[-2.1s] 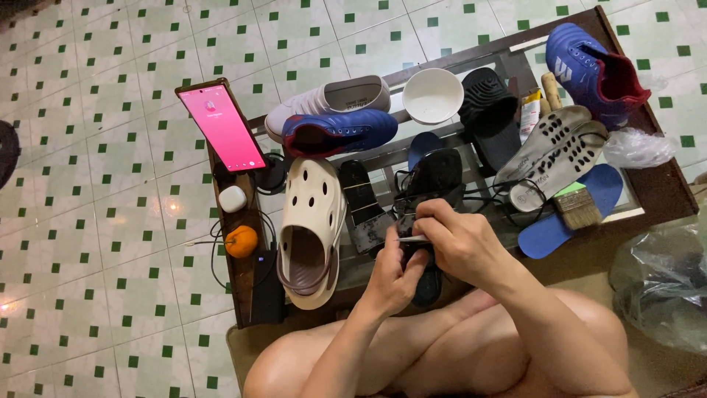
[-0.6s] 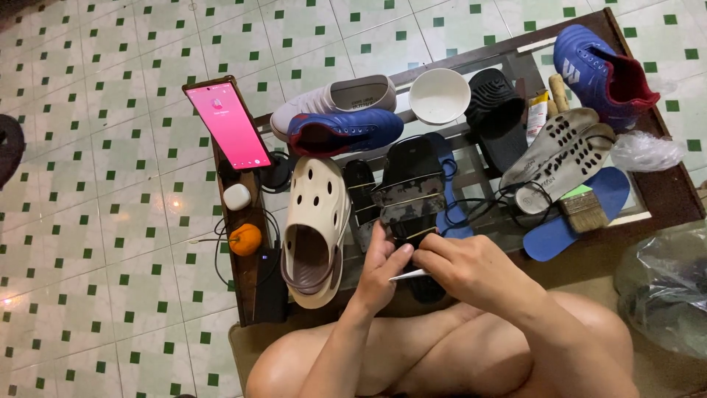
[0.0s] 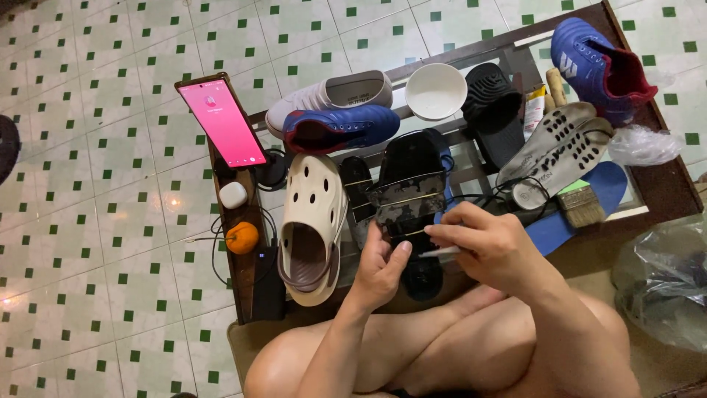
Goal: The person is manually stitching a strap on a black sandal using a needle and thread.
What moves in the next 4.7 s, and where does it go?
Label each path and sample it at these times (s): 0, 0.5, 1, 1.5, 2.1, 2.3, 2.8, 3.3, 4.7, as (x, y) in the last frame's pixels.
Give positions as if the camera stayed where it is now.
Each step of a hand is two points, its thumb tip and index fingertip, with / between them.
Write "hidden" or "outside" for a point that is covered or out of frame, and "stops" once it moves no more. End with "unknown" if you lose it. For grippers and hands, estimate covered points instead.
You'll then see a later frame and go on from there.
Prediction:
black slide sandal with camouflage strap: (412, 210) (410, 211) (409, 212) (397, 209) (400, 210) (403, 210) (405, 212) (407, 212) (392, 211)
metal tweezers: (442, 252) (412, 245) (418, 233) (439, 215) (423, 238) (420, 237) (424, 231) (415, 230) (414, 237)
left hand: (407, 244)/(404, 212) (414, 253)/(406, 219) (412, 239)/(408, 221) (398, 232)/(387, 216) (398, 238)/(386, 213) (399, 237)/(387, 213) (400, 242)/(392, 214) (400, 247)/(390, 208) (389, 230)/(379, 205)
right hand: (443, 236)/(428, 239) (424, 228)/(413, 230) (412, 232)/(423, 238) (447, 225)/(441, 224) (446, 259)/(438, 240) (449, 259)/(437, 239) (454, 246)/(440, 220) (440, 235)/(433, 217) (449, 251)/(430, 225)

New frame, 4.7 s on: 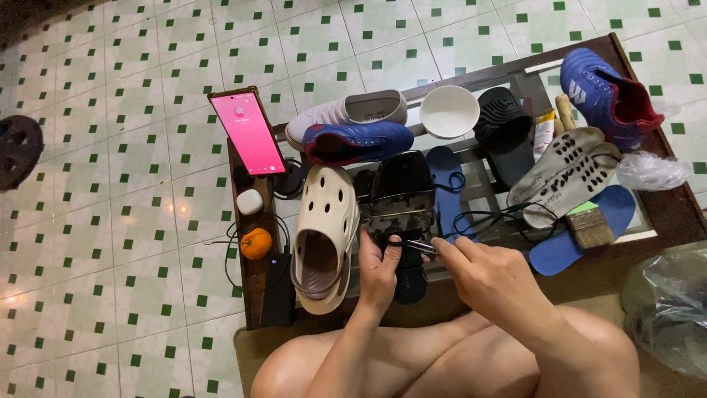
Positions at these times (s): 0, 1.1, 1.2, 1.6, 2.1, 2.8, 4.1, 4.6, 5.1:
black slide sandal with camouflage strap: (402, 221) (407, 223) (404, 223) (397, 222) (401, 224) (405, 226) (420, 231) (409, 228) (414, 227)
metal tweezers: (423, 247) (415, 250) (432, 242) (426, 244) (424, 241) (445, 234) (485, 197) (437, 241) (459, 211)
long black lace: (499, 219) (497, 221) (496, 222) (496, 222) (496, 222) (473, 218) (462, 225) (457, 217) (447, 214)
left hand: (398, 240)/(389, 215) (409, 243)/(392, 219) (404, 240)/(392, 221) (394, 241)/(382, 213) (395, 252)/(385, 217) (394, 234)/(392, 216) (403, 244)/(406, 224) (393, 239)/(396, 223) (402, 237)/(405, 221)
right hand: (456, 262)/(439, 236) (449, 262)/(434, 242) (458, 253)/(450, 238) (447, 255)/(446, 243) (448, 243)/(440, 244) (465, 245)/(461, 241) (505, 212)/(506, 197) (461, 247)/(457, 246) (478, 221)/(471, 222)

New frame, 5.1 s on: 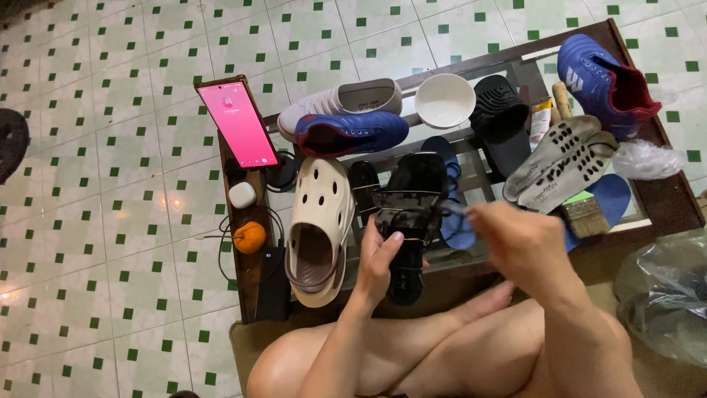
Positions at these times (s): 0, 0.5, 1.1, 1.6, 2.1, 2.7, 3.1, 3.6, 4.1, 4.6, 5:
black slide sandal with camouflage strap: (411, 223) (417, 228) (397, 221) (392, 218) (398, 218) (414, 228) (404, 225) (397, 218) (416, 214) (422, 221) (418, 220)
metal tweezers: (456, 207) (529, 180) (471, 219) (423, 236) (439, 219) hidden hidden hidden (435, 238) (475, 203) (469, 198)
long black lace: (444, 210) (477, 213) (440, 218) (424, 206) (422, 212) (520, 194) (517, 180) (482, 191) (484, 191) (480, 182) (483, 184)
left hand: (398, 234)/(402, 217) (400, 233)/(406, 217) (378, 227)/(388, 210) (383, 233)/(378, 201) (388, 233)/(382, 205) (389, 229)/(402, 220) (375, 224)/(394, 213) (355, 223)/(387, 205) (417, 263)/(408, 215) (423, 261)/(413, 214) (421, 247)/(417, 217)
right hand: (476, 216)/(469, 218) (548, 192)/(551, 183) (498, 235)/(486, 221) (442, 245)/(436, 242) (456, 228)/(447, 226) (703, 149)/(679, 142) (694, 166)/(689, 168) (595, 183)/(596, 163) (426, 246)/(420, 237) (456, 206)/(455, 194) (448, 215)/(452, 199)

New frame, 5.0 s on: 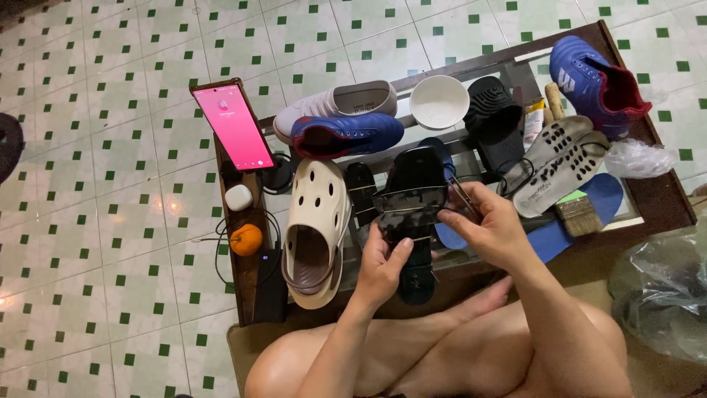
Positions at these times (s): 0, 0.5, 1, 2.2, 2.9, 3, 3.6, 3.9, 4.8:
black slide sandal with camouflage strap: (413, 219) (424, 225) (428, 226) (415, 209) (410, 214) (410, 214) (407, 212) (404, 214) (411, 215)
metal tweezers: (464, 197) (487, 194) (493, 194) (434, 221) (433, 249) (428, 255) (426, 282) (452, 249) (419, 249)
long black lace: (477, 182) (466, 189) (470, 186) (475, 190) (468, 194) (467, 194) (467, 200) (467, 201) (476, 194)
left hand: (417, 245)/(413, 216) (423, 256)/(417, 214) (423, 239)/(417, 202) (410, 249)/(400, 213) (399, 252)/(395, 212) (399, 246)/(395, 208) (406, 247)/(394, 210) (411, 248)/(396, 211) (413, 252)/(398, 212)
right hand: (443, 214)/(447, 198) (467, 187)/(469, 195) (471, 184)/(469, 191) (410, 234)/(417, 242) (414, 252)/(426, 256) (414, 255)/(423, 258) (421, 274)/(418, 272) (456, 249)/(442, 239) (424, 238)/(424, 236)

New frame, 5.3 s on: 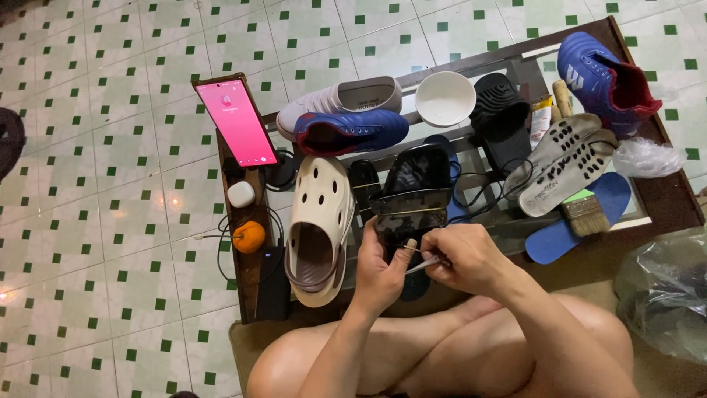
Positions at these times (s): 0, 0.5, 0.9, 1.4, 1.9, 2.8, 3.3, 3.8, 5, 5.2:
black slide sandal with camouflage strap: (412, 214) (398, 214) (402, 216) (401, 215) (406, 216) (402, 215) (408, 218) (407, 218) (399, 214) (397, 216)
metal tweezers: (424, 264) (440, 241) (428, 244) (425, 246) (424, 245) (427, 244) (426, 235) (428, 242) (412, 247) (431, 241)
left hand: (413, 244)/(398, 215) (405, 239)/(393, 218) (403, 244)/(388, 220) (405, 245)/(391, 220) (406, 244)/(390, 225) (403, 239)/(390, 218) (409, 250)/(400, 221) (398, 248)/(389, 212) (401, 235)/(385, 218) (400, 234)/(388, 217)
right hand: (424, 249)/(423, 249) (466, 243)/(450, 236) (463, 264)/(448, 238) (462, 268)/(440, 232) (461, 267)/(441, 232) (461, 266)/(443, 236) (451, 247)/(442, 238) (448, 257)/(456, 248) (448, 261)/(434, 239) (458, 253)/(453, 236)

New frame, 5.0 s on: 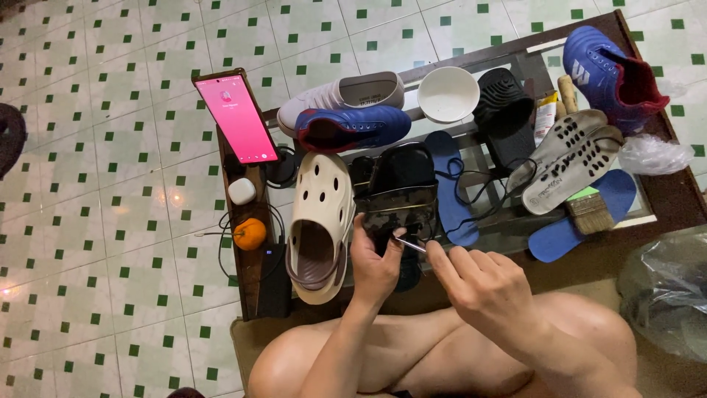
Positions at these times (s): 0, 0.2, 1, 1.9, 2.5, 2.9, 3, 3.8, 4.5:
metal tweezers: (413, 245) (432, 240) (424, 236) (428, 236) (433, 234) (426, 246) (434, 242) (422, 239) (442, 217)
left hand: (402, 233)/(386, 216) (400, 233)/(389, 214) (399, 233)/(390, 214) (378, 228)/(383, 199) (406, 237)/(395, 209) (402, 230)/(388, 210) (408, 229)/(394, 206) (402, 236)/(397, 211) (408, 231)/(395, 211)
right hand: (449, 260)/(435, 238) (460, 252)/(454, 235) (460, 251)/(448, 234) (450, 247)/(449, 230) (465, 237)/(448, 237) (452, 250)/(446, 244) (460, 247)/(457, 242) (444, 241)/(441, 244) (462, 228)/(458, 219)

